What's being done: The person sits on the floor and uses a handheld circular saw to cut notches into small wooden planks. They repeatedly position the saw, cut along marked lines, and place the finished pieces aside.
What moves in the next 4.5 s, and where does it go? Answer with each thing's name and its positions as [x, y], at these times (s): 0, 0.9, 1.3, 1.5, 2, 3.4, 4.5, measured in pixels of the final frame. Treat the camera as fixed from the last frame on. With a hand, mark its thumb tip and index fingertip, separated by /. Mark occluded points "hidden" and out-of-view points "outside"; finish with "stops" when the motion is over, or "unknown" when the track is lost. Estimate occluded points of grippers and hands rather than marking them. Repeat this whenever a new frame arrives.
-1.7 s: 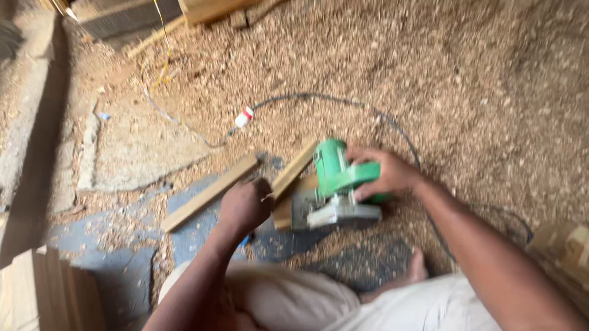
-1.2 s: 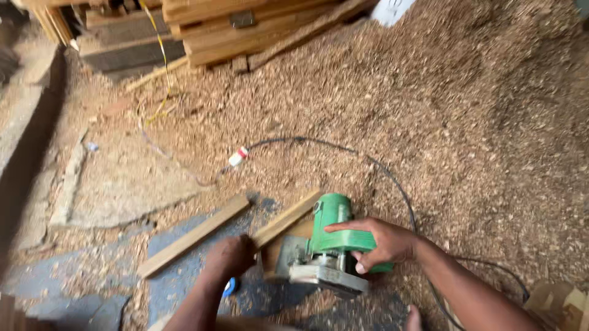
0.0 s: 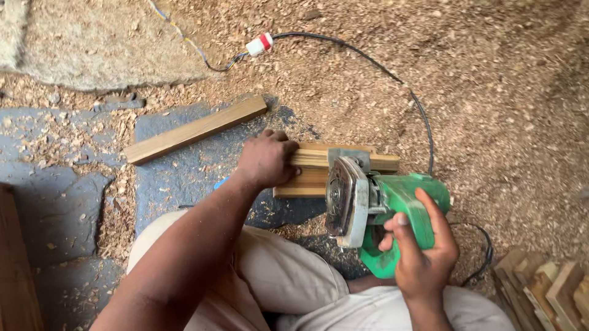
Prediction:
green handheld circular saw: [385, 211] [364, 190] [363, 188] [363, 186] [362, 182] [353, 144] [368, 186]
narrow wooden plank: [329, 157] [315, 162] [315, 161] [314, 161] [313, 161] [312, 163] [319, 167]
left hand: [297, 172]/[294, 148] [297, 178]/[295, 158] [297, 178]/[294, 158] [297, 177]/[295, 157] [294, 177]/[295, 157] [292, 179]/[293, 158] [291, 178]/[294, 162]
right hand: [397, 214]/[414, 189] [384, 192]/[402, 173] [383, 188]/[402, 169] [382, 187]/[402, 167] [381, 180]/[401, 161] [372, 127]/[387, 109] [390, 182]/[411, 161]

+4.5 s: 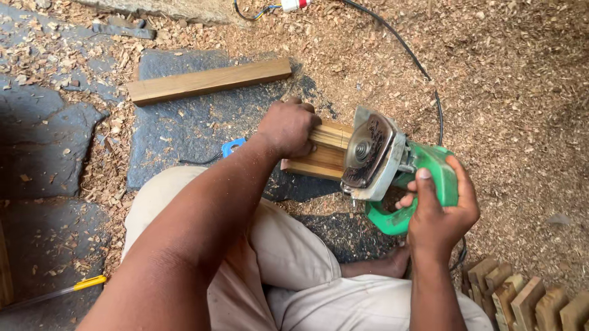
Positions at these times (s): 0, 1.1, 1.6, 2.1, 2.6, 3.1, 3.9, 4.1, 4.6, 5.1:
green handheld circular saw: [401, 170] [484, 186] [438, 187] [408, 184] [402, 175] [400, 171] [398, 160] [397, 157] [396, 148] [399, 127]
narrow wooden plank: [346, 139] [338, 125] [355, 133] [344, 131] [340, 131] stops
left hand: [306, 143]/[312, 127] [331, 130]/[304, 118] [316, 144]/[321, 117] [312, 146]/[322, 117] [309, 145]/[320, 118] [309, 145]/[319, 121] [307, 147]/[317, 121] stops
right hand: [422, 170]/[446, 153] [520, 187]/[542, 173] [473, 186]/[491, 164] [429, 188]/[448, 167] [418, 179]/[437, 162] [417, 174]/[437, 158] [416, 163]/[437, 146] [417, 160]/[437, 142] [418, 149]/[438, 130] [422, 118]/[442, 102]

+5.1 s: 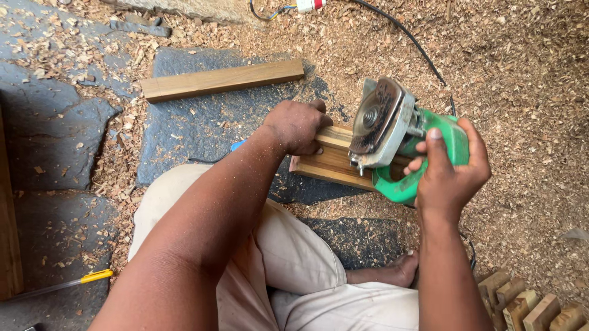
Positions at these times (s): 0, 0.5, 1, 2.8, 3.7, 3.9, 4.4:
green handheld circular saw: [409, 138] [428, 156] [451, 222] hidden [496, 263] [493, 260] [457, 238]
narrow wooden plank: [345, 139] [345, 137] [354, 135] outside hidden hidden hidden
narrow wooden plank: [223, 79] [223, 79] [223, 79] [223, 79] [353, 132] [366, 170] [374, 152]
left hand: [315, 154]/[324, 130] [312, 148]/[321, 125] [318, 143]/[306, 124] [27, 149]/outside [315, 158]/[309, 122] [323, 175]/[319, 151] [333, 158]/[334, 133]
right hand: [433, 130]/[453, 115] [463, 151]/[485, 131] [488, 236]/[507, 216] unknown

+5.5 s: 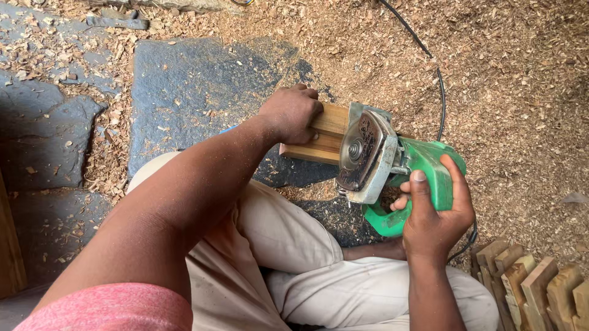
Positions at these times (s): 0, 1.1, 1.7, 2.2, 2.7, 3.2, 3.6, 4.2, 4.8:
green handheld circular saw: [398, 167] [396, 161] [396, 158] [395, 154] [396, 149] [395, 143] [396, 131] [414, 162] [399, 148]
right hand: [417, 173]/[438, 156] [417, 168]/[439, 150] [417, 164]/[440, 146] [417, 157]/[439, 139] [419, 150]/[441, 132] [421, 142]/[443, 124] [421, 125]/[444, 108] [446, 157]/[469, 135] [423, 148]/[448, 131]

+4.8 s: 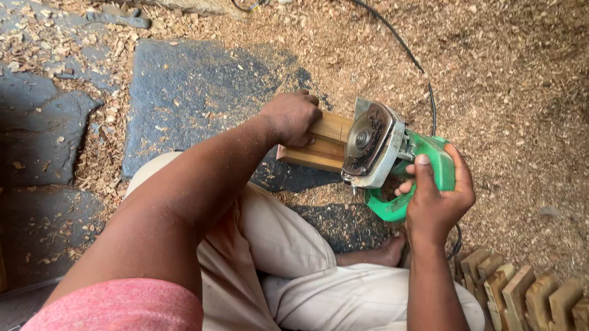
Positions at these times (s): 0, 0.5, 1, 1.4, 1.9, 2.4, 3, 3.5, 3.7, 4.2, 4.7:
green handheld circular saw: [399, 156] [409, 112] [496, 171] [480, 180] [403, 190] [395, 172] [390, 166] [389, 164] [389, 163] stops
narrow wooden plank: [341, 129] [340, 122] [328, 115] [341, 114] [347, 127] [341, 126] stops
left hand: [308, 140]/[311, 123] [311, 137]/[312, 119] [321, 161]/[302, 120] [312, 129]/[305, 113] [315, 137]/[323, 113] [310, 136]/[319, 117] [308, 138]/[315, 119] stops
right hand: [422, 157]/[443, 142] [435, 105]/[458, 94] [534, 172]/[559, 162] [518, 180]/[537, 169] [428, 191]/[443, 173] [409, 178]/[430, 163] [408, 170]/[428, 155] [408, 169]/[428, 154] [409, 168]/[429, 152] [409, 167]/[430, 151] [407, 162]/[430, 147]

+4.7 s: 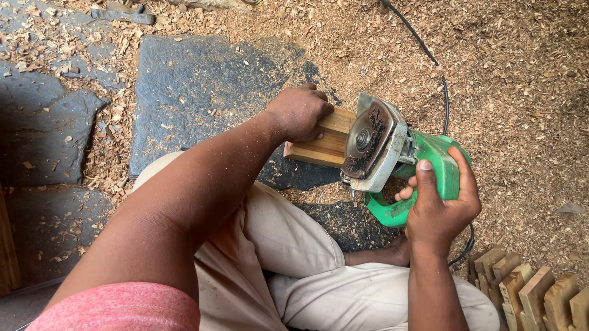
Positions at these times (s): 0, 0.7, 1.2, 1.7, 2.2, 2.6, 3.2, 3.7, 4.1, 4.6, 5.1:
green handheld circular saw: [403, 157] [403, 152] [401, 147] [401, 139] [416, 96] [460, 169] [494, 214] [470, 203] [470, 198] [466, 204] [463, 208]
narrow wooden plank: [350, 122] [351, 123] [351, 123] [350, 122] [346, 119] [344, 120] [346, 129] [346, 129] [337, 101] [325, 94] [326, 87]
left hand: [317, 137]/[325, 116] [316, 139]/[322, 118] [316, 138]/[322, 118] [315, 136]/[322, 116] [315, 132]/[321, 112] [306, 120]/[317, 104] [281, 100]/[294, 74] [290, 104]/[303, 77] [284, 57]/[285, 43] [275, 47]/[276, 32] [278, 33]/[273, 33]
right hand: [423, 162]/[448, 145] [424, 154]/[446, 137] [425, 149]/[448, 132] [426, 136]/[448, 120] [447, 81]/[469, 66] [501, 171]/[522, 152] [533, 214]/[548, 197] [508, 203]/[523, 185] [513, 200]/[528, 182] [508, 205]/[523, 188] [503, 209]/[517, 191]

